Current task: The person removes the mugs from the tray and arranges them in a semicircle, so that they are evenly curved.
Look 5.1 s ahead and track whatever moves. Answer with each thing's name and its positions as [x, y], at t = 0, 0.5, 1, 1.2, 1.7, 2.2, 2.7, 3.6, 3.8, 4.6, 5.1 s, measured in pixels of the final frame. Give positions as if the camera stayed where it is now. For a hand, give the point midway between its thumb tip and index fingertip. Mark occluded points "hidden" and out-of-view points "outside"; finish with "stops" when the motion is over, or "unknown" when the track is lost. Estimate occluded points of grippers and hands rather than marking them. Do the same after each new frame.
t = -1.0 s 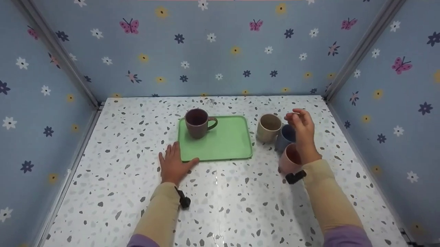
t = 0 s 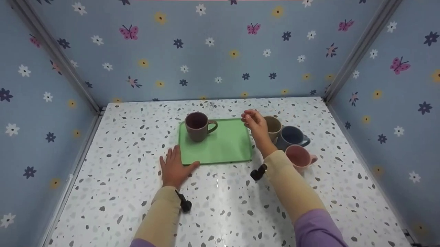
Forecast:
dark purple mug: [197, 127] [197, 127] [197, 127] [197, 127] [197, 128] [198, 127] [203, 132] [215, 138] [221, 141] [246, 153] [257, 160]
right hand: [240, 111] [226, 114] [213, 117] [209, 117] [204, 124] [205, 125] [211, 127] [225, 134] [230, 136] [256, 150] [267, 159]

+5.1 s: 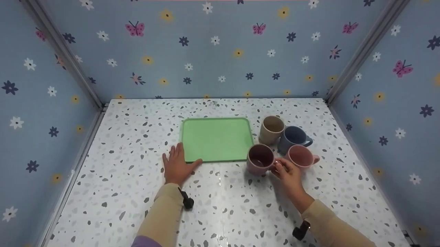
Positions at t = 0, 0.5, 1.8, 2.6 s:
dark purple mug: [261, 159] [268, 166] [278, 169] [278, 169]
right hand: [270, 158] [277, 166] [288, 170] unknown

